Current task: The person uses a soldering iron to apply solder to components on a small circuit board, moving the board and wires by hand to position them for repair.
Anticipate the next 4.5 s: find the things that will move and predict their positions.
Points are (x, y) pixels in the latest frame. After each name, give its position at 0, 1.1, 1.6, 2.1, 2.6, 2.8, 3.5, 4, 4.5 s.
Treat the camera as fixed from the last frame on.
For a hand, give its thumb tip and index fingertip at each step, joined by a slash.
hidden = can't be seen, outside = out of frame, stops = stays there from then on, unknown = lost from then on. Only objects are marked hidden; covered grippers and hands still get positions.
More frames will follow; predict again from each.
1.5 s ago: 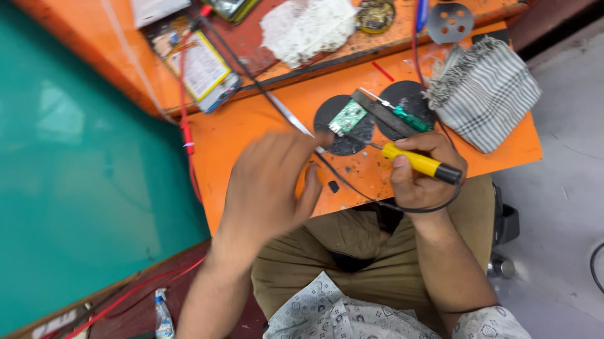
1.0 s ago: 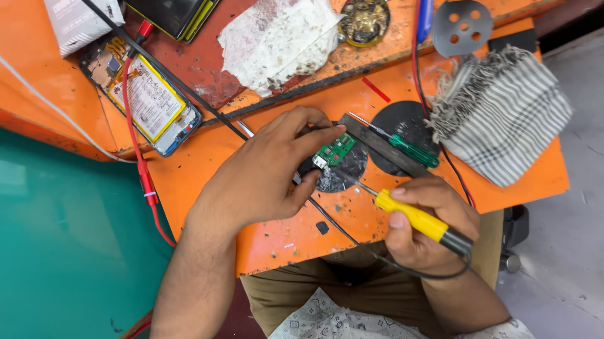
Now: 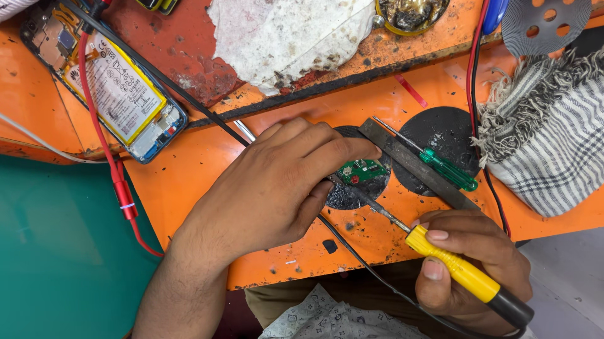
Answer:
right hand: (427, 251)/(443, 230) (416, 261)/(421, 237) (419, 262)/(426, 237) (418, 258)/(425, 235) (417, 259)/(426, 234) (420, 261)/(430, 236) (418, 262)/(430, 238) (415, 259)/(427, 235) (420, 261)/(431, 237)

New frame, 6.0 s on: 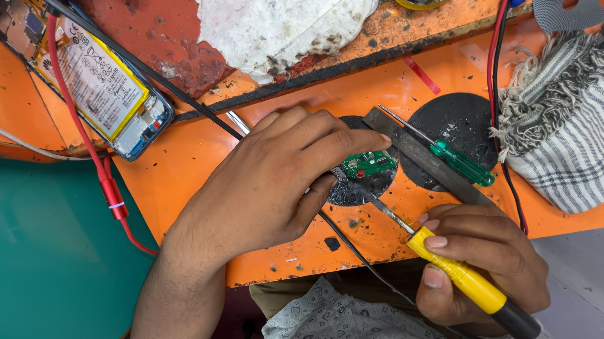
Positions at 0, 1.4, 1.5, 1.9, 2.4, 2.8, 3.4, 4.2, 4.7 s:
yellow-handled soldering iron: (429, 247) (439, 249) (437, 249) (435, 248) (431, 249) (438, 268) (436, 263) (430, 254) (438, 258)
left hand: (329, 177)/(379, 141) (330, 181)/(379, 141) (331, 179)/(379, 142) (331, 180)/(377, 149) (333, 180)/(379, 155) (336, 185)/(377, 144) (337, 188)/(372, 154) (333, 184)/(378, 153) (336, 186)/(377, 147)
right hand: (430, 261)/(444, 232) (439, 258)/(455, 231) (438, 260)/(455, 233) (434, 258)/(449, 231) (430, 256)/(443, 235) (443, 271)/(457, 260) (438, 267)/(455, 253) (429, 259)/(447, 239) (448, 265)/(459, 247)

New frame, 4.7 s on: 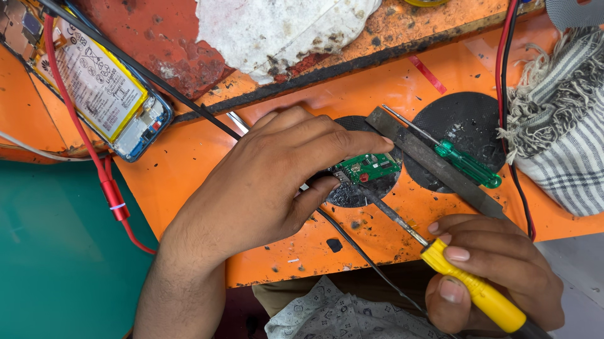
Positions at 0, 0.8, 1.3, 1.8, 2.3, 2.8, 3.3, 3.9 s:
yellow-handled soldering iron: (443, 259) (429, 259) (436, 259) (442, 262) (433, 256) (439, 258) (434, 255) (457, 274)
right hand: (453, 266)/(465, 248) (419, 266)/(441, 251) (430, 267)/(447, 250) (436, 272)/(456, 255) (431, 266)/(449, 246) (434, 269)/(456, 249) (431, 267)/(449, 247) (466, 285)/(483, 268)

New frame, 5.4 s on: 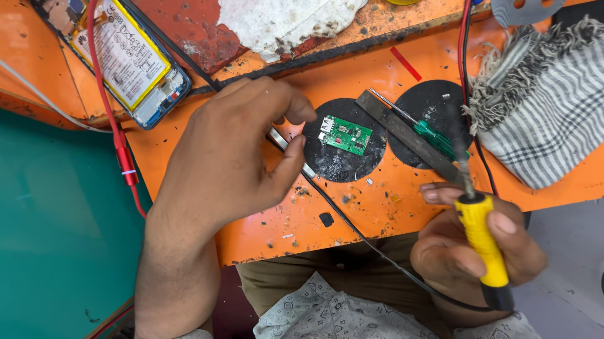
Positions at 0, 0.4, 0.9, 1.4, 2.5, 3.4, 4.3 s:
yellow-handled soldering iron: (477, 215) (462, 204) (477, 191) (473, 191) (438, 193) (431, 165) (426, 155)
left hand: (298, 142)/(302, 119) (307, 141)/(299, 136) (306, 144)/(299, 131) (337, 161)/(323, 147) (363, 204)/(355, 190) outside outside
right hand: (477, 259)/(508, 219) (458, 244)/(487, 200) (442, 233)/(461, 199) (420, 216)/(457, 198) (396, 192)/(418, 202) (384, 173)/(409, 177) (382, 160)/(400, 169)

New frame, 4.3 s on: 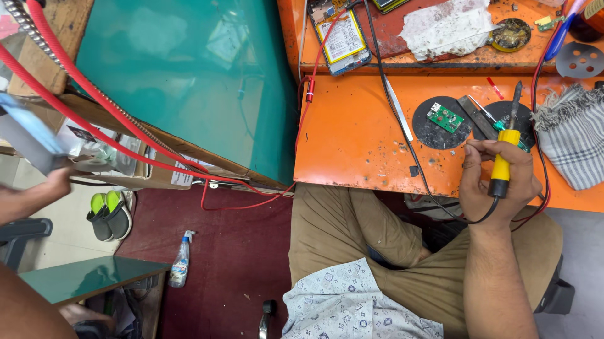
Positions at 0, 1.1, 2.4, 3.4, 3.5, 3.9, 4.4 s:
dark smartphone with glossy screen: (30, 134) (108, 162) (105, 171) stops
left hand: (116, 168)/(86, 125) (121, 193)/(95, 166) (156, 203)/(118, 193) (107, 200)/(1, 157) (110, 195)/outside (119, 201)/(1, 160) (133, 202)/(15, 161)

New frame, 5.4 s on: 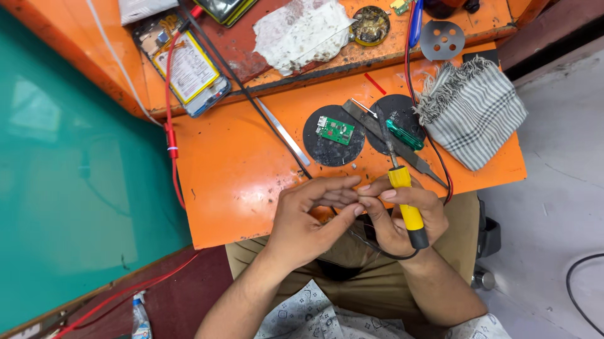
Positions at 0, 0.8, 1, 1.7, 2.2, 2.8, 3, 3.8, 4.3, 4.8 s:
yellow-handled soldering iron: (401, 181) (394, 177) (394, 179) (392, 179) (393, 182) (396, 180) (393, 182) (409, 190) (393, 194) (390, 190)
left hand: (357, 209)/(360, 176) (358, 217)/(345, 171) (347, 205)/(345, 184) (332, 211)/(325, 164) (341, 200)/(340, 194) (339, 200)/(337, 192) (341, 201)/(337, 193) (347, 218)/(339, 193) (350, 220)/(346, 209) (349, 220)/(343, 200)
right hand: (366, 202)/(390, 192) (360, 195)/(384, 185) (360, 193)/(384, 186) (359, 197)/(382, 188) (360, 201)/(383, 191) (357, 204)/(384, 189) (358, 200)/(383, 190) (375, 205)/(399, 199) (363, 213)/(383, 205) (359, 208)/(380, 200)

